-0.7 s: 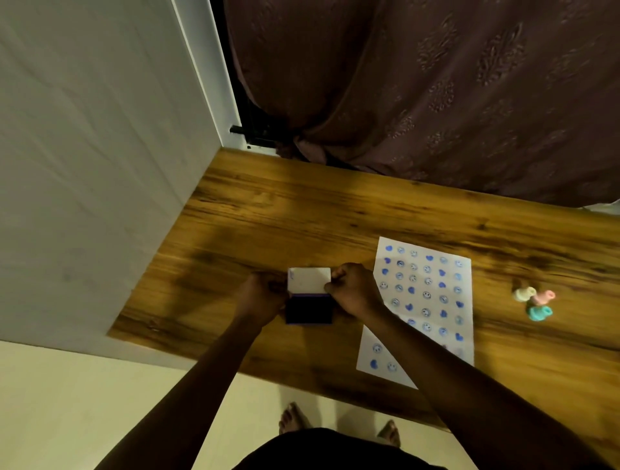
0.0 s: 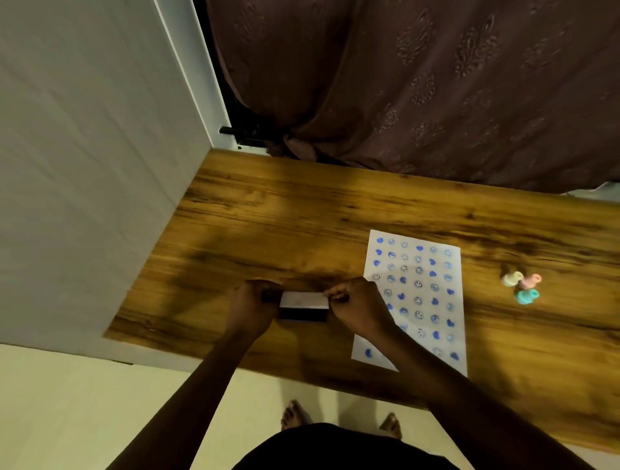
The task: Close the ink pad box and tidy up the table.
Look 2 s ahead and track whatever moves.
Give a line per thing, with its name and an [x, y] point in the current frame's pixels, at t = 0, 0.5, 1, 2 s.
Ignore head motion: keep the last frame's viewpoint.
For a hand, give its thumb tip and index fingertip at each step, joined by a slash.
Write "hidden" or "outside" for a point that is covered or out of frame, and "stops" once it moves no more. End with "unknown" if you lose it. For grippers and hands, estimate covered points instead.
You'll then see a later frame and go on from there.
white-lidded ink pad box: [304, 306] [304, 308] [313, 300] [525, 329]
left hand: [277, 302]/[284, 294] [281, 304]/[286, 294] [291, 296]/[291, 283] [504, 319]/[499, 308]
right hand: [332, 300]/[325, 293] [323, 306]/[323, 295] [337, 303]/[338, 301] [556, 336]/[560, 336]

